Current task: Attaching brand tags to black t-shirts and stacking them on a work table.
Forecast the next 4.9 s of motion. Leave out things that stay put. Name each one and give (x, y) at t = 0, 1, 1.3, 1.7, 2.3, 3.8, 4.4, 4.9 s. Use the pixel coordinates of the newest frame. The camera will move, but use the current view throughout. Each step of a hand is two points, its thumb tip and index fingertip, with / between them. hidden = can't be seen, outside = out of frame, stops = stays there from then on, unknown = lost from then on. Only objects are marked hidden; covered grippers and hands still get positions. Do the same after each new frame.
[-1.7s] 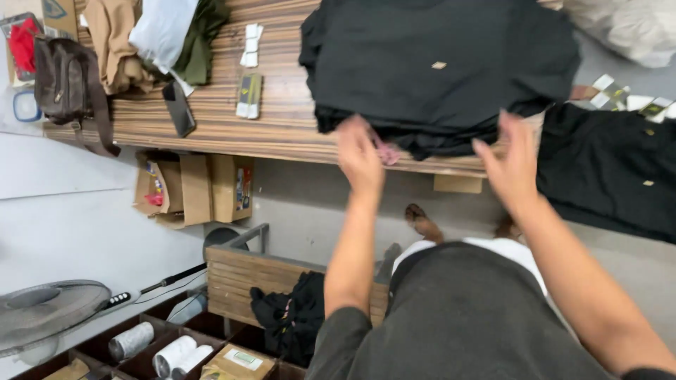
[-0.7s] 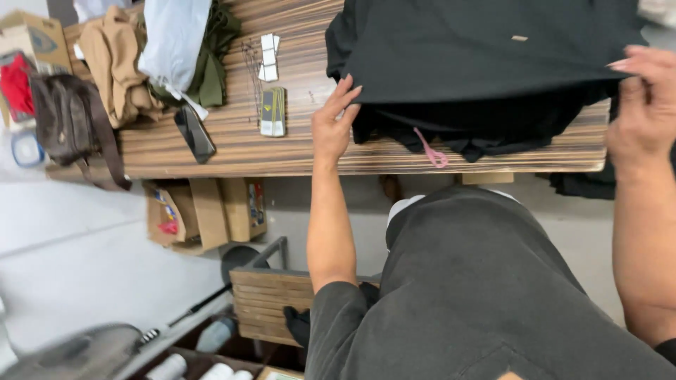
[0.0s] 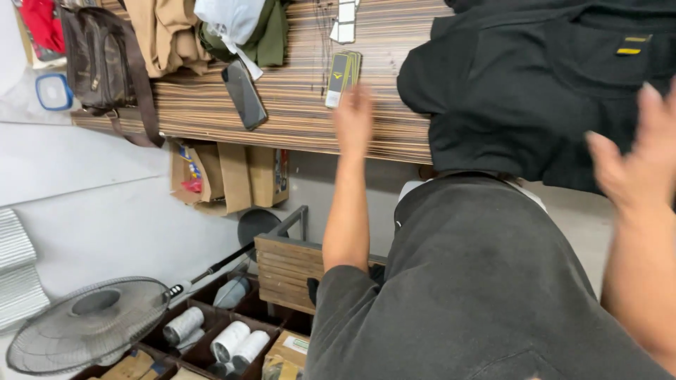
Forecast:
black and yellow brand tag: (338, 79) (329, 14) (343, 11) (338, 8) outside (372, 26) (436, 79) (450, 116)
left hand: (368, 93)/(365, 88) (334, 14)/(330, 13) (355, 16)/(333, 18) (353, 17)/(328, 8) (336, 1)/outside (391, 33)/(383, 7) (430, 85)/(416, 85) (311, 66)/(307, 72)
right hand: (573, 127)/(626, 78) (549, 82)/(592, 45) (548, 85)/(590, 49) (550, 84)/(591, 48) (551, 85)/(593, 50) (466, 94)/(499, 50) (450, 68)/(446, 77) (455, 99)/(449, 85)

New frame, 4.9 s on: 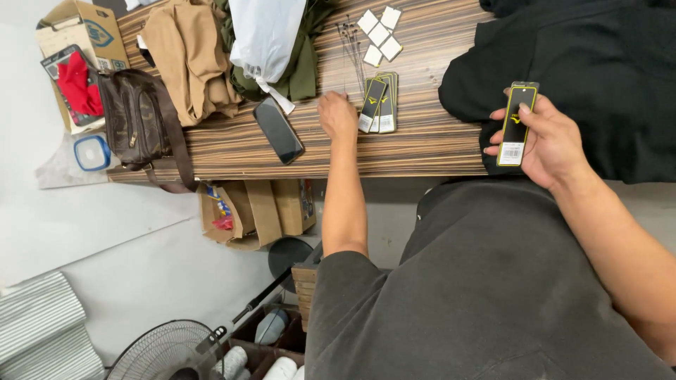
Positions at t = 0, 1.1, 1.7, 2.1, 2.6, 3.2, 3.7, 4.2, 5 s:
black and yellow brand tag: (518, 126) (599, 130) (594, 127) (596, 128) (592, 128) (611, 155) outside outside outside
thin black tag string: hidden hidden hidden hidden hidden (370, 79) (661, 112) outside outside
left hand: (341, 94)/(337, 101) (329, 97)/(319, 94) (338, 101)/(336, 101) (337, 100)/(327, 102) (299, 82)/(295, 77) (368, 72)/(364, 68) (674, 117)/(658, 110) outside outside
right hand: (519, 107)/(508, 93) (597, 115)/(603, 76) (592, 113)/(588, 82) (595, 113)/(591, 82) (589, 115)/(593, 77) (609, 150)/(602, 132) outside/(671, 121) outside outside

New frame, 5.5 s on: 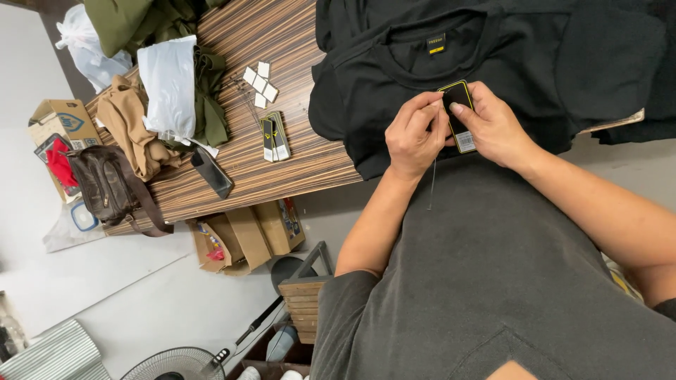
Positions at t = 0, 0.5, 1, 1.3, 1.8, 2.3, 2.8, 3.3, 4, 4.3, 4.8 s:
black and yellow brand tag: (462, 116) (459, 118) (457, 122) (455, 119) (454, 117) (449, 115) (448, 105) (444, 99) stops
thin black tag string: (434, 169) (439, 168) (412, 118) (445, 94) (448, 84) (450, 72) (414, 106) (440, 62) (438, 57) stops
left hand: (440, 99)/(441, 104) (442, 101)/(443, 106) (434, 105)/(434, 102) (440, 108)/(437, 103) (448, 118)/(447, 114) (429, 108)/(416, 89) (432, 91)/(435, 90) (406, 80)/(402, 83) (403, 62)/(403, 59) (410, 55)/(410, 60) (424, 40)/(421, 50)
right hand: (449, 107)/(446, 99) (455, 108)/(450, 100) (444, 114)/(440, 107) (450, 107)/(445, 98) (448, 104)/(442, 96) (440, 103)/(436, 94) (451, 81)/(449, 73) (442, 51)/(442, 55) (441, 48)/(440, 50) (440, 44)/(443, 48) (443, 41)/(444, 49)

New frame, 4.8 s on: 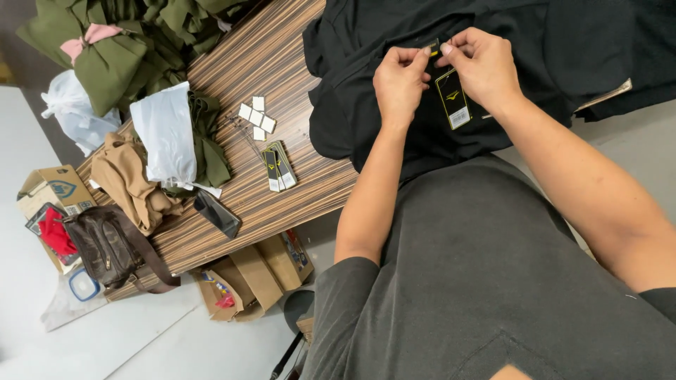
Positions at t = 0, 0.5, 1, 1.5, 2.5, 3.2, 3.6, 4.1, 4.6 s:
thin black tag string: (445, 61) (447, 69) (443, 68) (441, 66) (428, 85) (434, 69) stops
left hand: (428, 49)/(425, 58) (433, 55)/(423, 66) (433, 71)/(421, 81) (433, 69)/(422, 83) (428, 72)/(417, 83) (429, 67)/(417, 72) (419, 70)/(422, 67) (424, 62)/(416, 61) (429, 63)/(420, 62)

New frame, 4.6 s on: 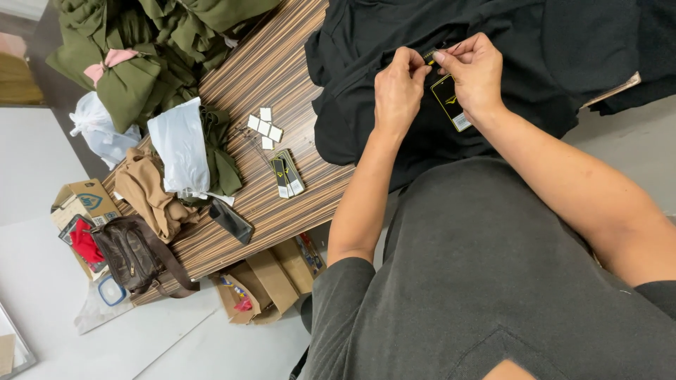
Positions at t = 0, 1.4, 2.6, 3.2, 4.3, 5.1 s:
thin black tag string: (433, 71) (442, 67) (445, 69) (447, 66) (449, 65) (446, 73)
left hand: (425, 68)/(417, 69) (444, 41)/(440, 48) (442, 52)/(442, 60) (447, 47)/(441, 60) (451, 47)/(445, 60) (364, 70)/(366, 65)
right hand: (434, 52)/(452, 54) (438, 58)/(457, 63) (435, 67)/(453, 69) (446, 61)/(449, 65) (448, 61)/(449, 64) (512, 51)/(514, 41)

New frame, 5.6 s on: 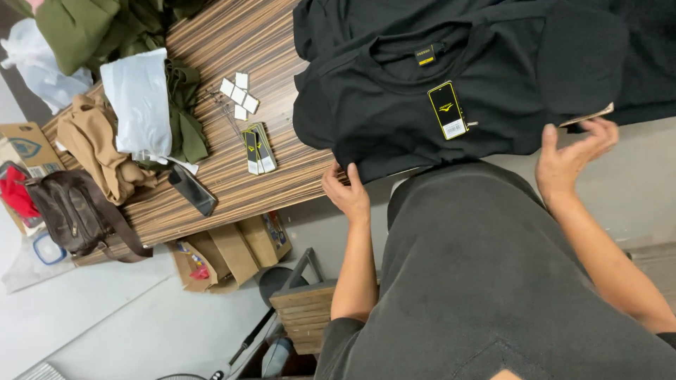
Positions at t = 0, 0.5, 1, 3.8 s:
black t-shirt: (454, 95) (455, 98) (464, 136) outside
black and yellow brand tag: (447, 110) (447, 108) (458, 134) hidden
left hand: (349, 166)/(336, 163) (340, 177)/(339, 175) (301, 204)/(303, 202) outside
right hand: (552, 126)/(582, 125) (573, 138)/(574, 135) (675, 164)/(669, 157) (664, 95)/(652, 84)

